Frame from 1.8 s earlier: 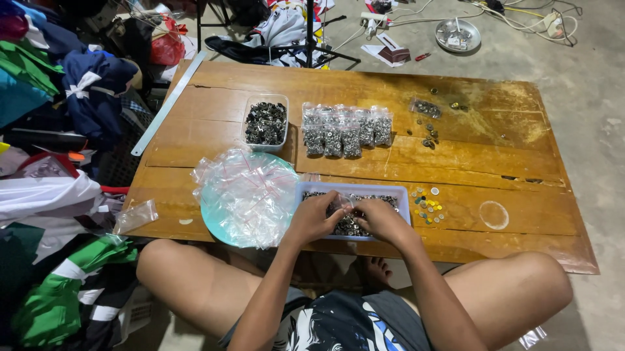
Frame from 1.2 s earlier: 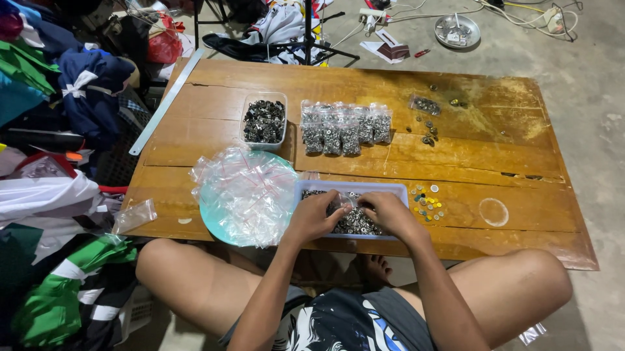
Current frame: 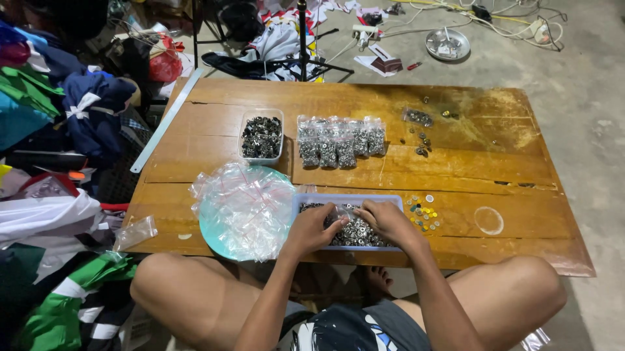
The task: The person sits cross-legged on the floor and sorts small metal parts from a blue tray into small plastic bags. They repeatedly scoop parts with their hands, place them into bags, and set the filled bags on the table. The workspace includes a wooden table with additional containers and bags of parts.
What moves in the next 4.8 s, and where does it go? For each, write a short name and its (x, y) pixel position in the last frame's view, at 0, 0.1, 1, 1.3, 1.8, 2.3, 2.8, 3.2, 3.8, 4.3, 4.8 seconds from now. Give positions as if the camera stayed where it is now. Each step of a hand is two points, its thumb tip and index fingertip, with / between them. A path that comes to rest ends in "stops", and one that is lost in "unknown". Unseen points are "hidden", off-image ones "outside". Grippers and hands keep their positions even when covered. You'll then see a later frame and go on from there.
right hand: (356, 212)/(363, 219) (357, 211)/(364, 219) (358, 212)/(351, 204) (355, 208)/(345, 196) (354, 210)/(344, 202) (356, 211)/(348, 204) (350, 214)/(344, 204) (352, 213)/(348, 205) (356, 207)/(351, 201) (358, 236)/(352, 225) (359, 229)/(351, 217)

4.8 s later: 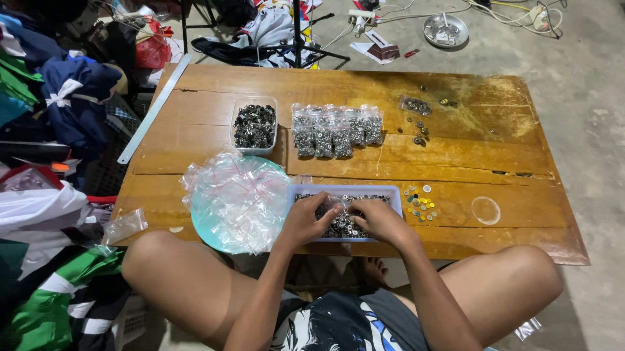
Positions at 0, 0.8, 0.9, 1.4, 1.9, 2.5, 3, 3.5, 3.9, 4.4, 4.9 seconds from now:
small clear zip bag of metal parts: (336, 203) (336, 203) (336, 203) (336, 204) (336, 202) (333, 204) (324, 195) (321, 194) (325, 195) (334, 198) (334, 199)
left hand: (343, 209)/(330, 208) (341, 211)/(332, 208) (341, 211)/(332, 208) (341, 211)/(332, 207) (340, 210)/(335, 203) (343, 212)/(336, 201) (335, 205)/(330, 189) (334, 200)/(328, 190) (336, 201)/(327, 197) (340, 207)/(328, 205) (337, 209)/(329, 203)
right hand: (355, 221)/(347, 209) (357, 217)/(350, 206) (357, 217)/(351, 208) (354, 213)/(347, 206) (346, 199)/(339, 189) (359, 190)/(352, 180) (342, 210)/(337, 197) (349, 216)/(341, 204) (349, 212)/(342, 204) (353, 192)/(342, 182) (349, 195)/(338, 184)

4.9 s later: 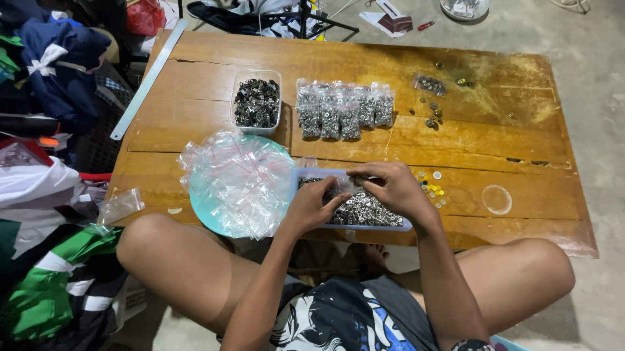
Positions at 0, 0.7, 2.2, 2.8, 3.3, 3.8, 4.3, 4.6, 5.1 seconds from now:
small clear zip bag of metal parts: (343, 186) (333, 185) (334, 187) (346, 193) (344, 191) (342, 189) (330, 182) stops
left hand: (346, 198)/(338, 191) (344, 194)/(335, 181) (346, 193)/(340, 182) (348, 202)/(343, 187) (349, 201)/(344, 184) (350, 205)/(347, 182) (345, 192)/(338, 175) stops
right hand: (360, 183)/(348, 170) (370, 197)/(364, 191) (367, 195)/(362, 192) (364, 191)/(355, 179) (362, 189)/(352, 180) (372, 178)/(358, 166) (348, 210)/(337, 191) (359, 204)/(353, 202) (362, 193)/(354, 189)

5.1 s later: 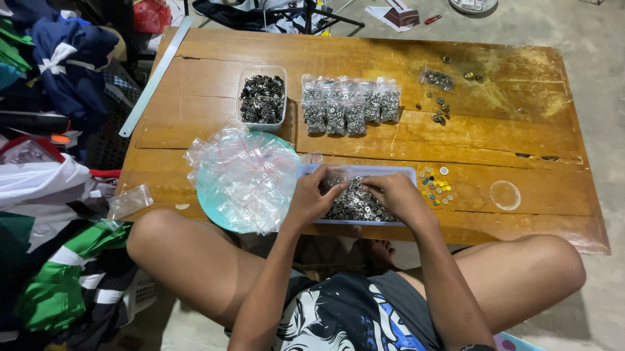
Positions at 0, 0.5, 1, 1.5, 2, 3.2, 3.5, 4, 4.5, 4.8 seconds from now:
small clear zip bag of metal parts: (335, 178) (346, 183) (347, 183) (334, 174) (345, 184) (347, 186) (348, 185) (347, 186) (350, 191) (347, 186)
left hand: (349, 183)/(341, 174) (350, 193)/(344, 180) (353, 193)/(351, 178) (344, 184)/(340, 159) (353, 195)/(350, 177) (351, 195)/(344, 188) (354, 196)/(345, 189) (353, 197)/(348, 187) (357, 205)/(354, 186) (352, 204)/(352, 185)
right hand: (367, 189)/(359, 185) (372, 181)/(361, 171) (362, 177)/(347, 162) (356, 208)/(350, 198) (365, 199)/(360, 188) (365, 181)/(359, 172) (365, 184)/(355, 171) (360, 183)/(352, 171) (360, 184)/(346, 174) (376, 173)/(361, 159)

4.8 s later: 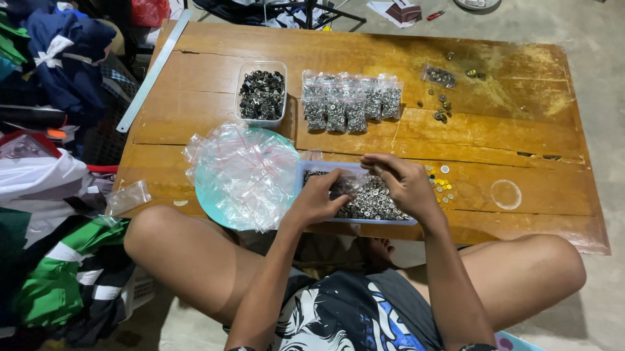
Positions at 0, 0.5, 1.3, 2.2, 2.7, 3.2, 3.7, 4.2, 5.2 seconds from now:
small clear zip bag of metal parts: (348, 182) (337, 178) (349, 185) (349, 183) (347, 184) (346, 184) (344, 184) (333, 173) (346, 183)
left hand: (352, 200)/(353, 181) (350, 185)/(348, 169) (354, 196)/(349, 181) (356, 199)/(354, 177) (355, 199)/(353, 182) (355, 198)/(350, 185) (352, 196)/(353, 174) (347, 182)/(342, 164) (355, 193)/(350, 184)
right hand: (377, 169)/(362, 155) (361, 206)/(353, 196) (362, 186)/(353, 172) (364, 177)/(348, 163) (369, 174)/(350, 155) (356, 176)/(348, 161) (370, 168)/(362, 157) (355, 212)/(349, 200) (362, 180)/(352, 168)

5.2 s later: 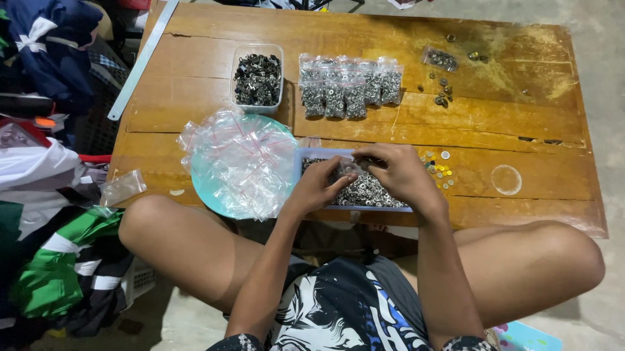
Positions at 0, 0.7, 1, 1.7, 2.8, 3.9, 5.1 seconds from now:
small clear zip bag of metal parts: (347, 170) (342, 169) (332, 159) (335, 161) (333, 164) (328, 163) (346, 170)
left hand: (356, 180)/(351, 171) (348, 180)/(348, 164) (342, 164)/(341, 151) (349, 170)/(343, 149) (351, 166)/(344, 151) (348, 166)/(342, 158) (355, 177)/(346, 170)
right hand: (363, 166)/(352, 154) (384, 174)/(379, 170) (383, 187)/(385, 182) (364, 179)/(359, 171) (367, 183)/(360, 176) (340, 171)/(335, 168) (357, 157)/(353, 145)

